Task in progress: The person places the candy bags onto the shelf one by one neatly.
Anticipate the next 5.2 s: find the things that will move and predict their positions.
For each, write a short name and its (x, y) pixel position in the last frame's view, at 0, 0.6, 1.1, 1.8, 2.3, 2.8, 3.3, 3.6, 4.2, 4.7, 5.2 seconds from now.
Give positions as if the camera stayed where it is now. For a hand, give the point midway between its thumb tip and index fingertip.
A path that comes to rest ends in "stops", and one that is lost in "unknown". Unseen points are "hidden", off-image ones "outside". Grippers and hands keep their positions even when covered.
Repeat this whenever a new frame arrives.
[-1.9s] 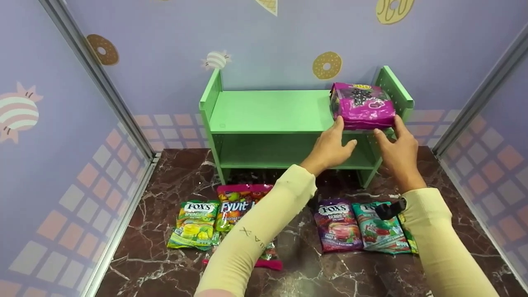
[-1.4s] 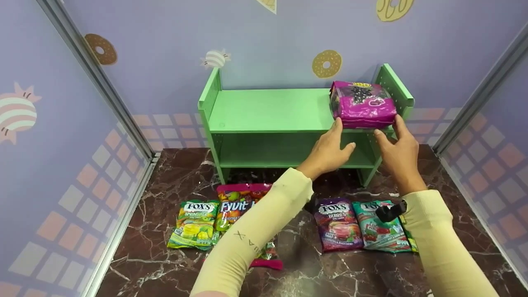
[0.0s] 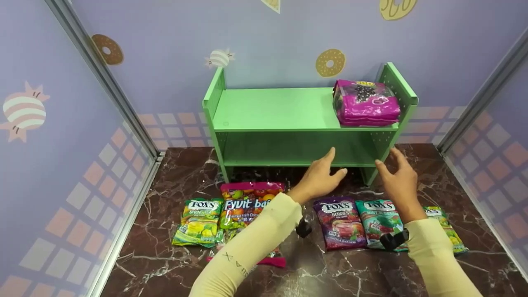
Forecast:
purple Fox's Berries candy bag: (341, 223) (341, 223) (341, 223) (341, 223) (341, 223) (339, 224) (334, 223) (329, 223) (322, 222) stops
left hand: (337, 154) (331, 165) (326, 174) (322, 189) (320, 201) (317, 207) (314, 209) (311, 209) (305, 209) (305, 215) (306, 220)
right hand: (381, 149) (369, 168) (361, 178) (353, 192) (343, 204) (336, 216) (331, 218) (327, 218) (321, 216) (331, 215) (336, 222)

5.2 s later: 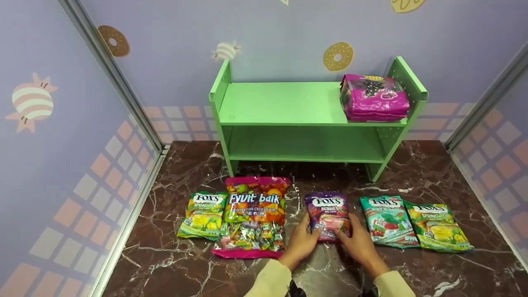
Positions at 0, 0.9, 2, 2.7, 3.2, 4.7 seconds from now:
purple Fox's Berries candy bag: (328, 217) (328, 217) (325, 217) (326, 213) (326, 209) (321, 193)
left hand: (310, 215) (314, 217) (312, 218) (308, 210) (310, 210) (304, 196)
right hand: (340, 218) (337, 214) (338, 213) (340, 210) (339, 207) (337, 196)

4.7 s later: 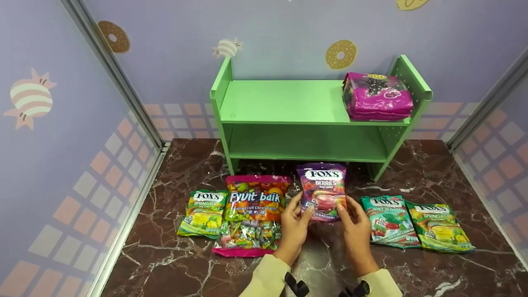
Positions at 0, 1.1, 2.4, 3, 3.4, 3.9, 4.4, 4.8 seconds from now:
purple Fox's Berries candy bag: (323, 192) (324, 181) (321, 163) (321, 154) (322, 149) (321, 143) (322, 138) (321, 135)
left hand: (305, 196) (303, 186) (300, 168) (301, 161) (301, 155) (301, 149) (301, 143) (301, 139)
right hand: (339, 196) (333, 190) (331, 172) (331, 165) (332, 159) (331, 153) stops

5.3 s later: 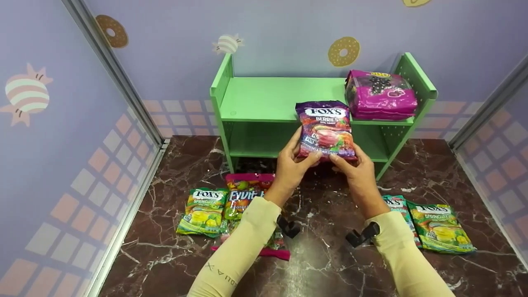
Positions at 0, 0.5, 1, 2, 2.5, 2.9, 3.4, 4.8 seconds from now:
purple Fox's Berries candy bag: (326, 130) (327, 127) (327, 122) (328, 117) (326, 114) (327, 111) (326, 109) (326, 105)
left hand: (308, 136) (309, 132) (309, 127) (309, 117) (310, 119) (312, 123) (311, 122) (312, 127)
right hand: (334, 143) (335, 137) (335, 133) (336, 126) stops

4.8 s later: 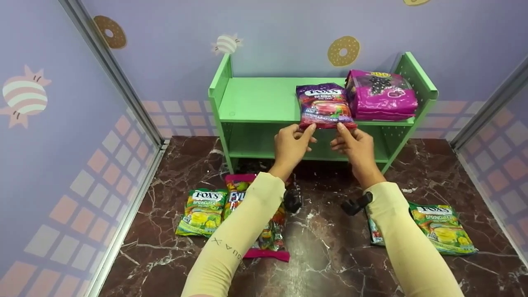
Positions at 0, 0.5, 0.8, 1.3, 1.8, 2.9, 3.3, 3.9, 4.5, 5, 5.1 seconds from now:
large pink Fruit baik candy bag: (237, 205) (237, 205) (237, 205) (237, 205) (237, 205) (237, 205) (253, 218) stops
left hand: (311, 128) (307, 139) (298, 150) (282, 165) (270, 175) (244, 188) (237, 194) (235, 198) (238, 200) stops
right hand: (334, 127) (326, 139) (318, 150) (310, 164) (300, 177) (284, 196) (278, 201) (275, 201) (274, 202) (278, 202) (278, 202)

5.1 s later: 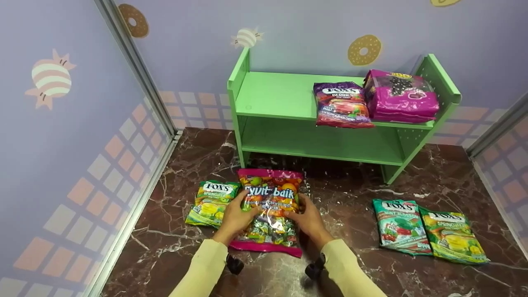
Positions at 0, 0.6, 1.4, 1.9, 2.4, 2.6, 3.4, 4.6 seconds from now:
large pink Fruit baik candy bag: (269, 211) (274, 211) (279, 213) stops
right hand: (288, 199) (295, 199) (299, 201) (302, 203) (302, 205) (302, 205) (298, 204) (296, 202)

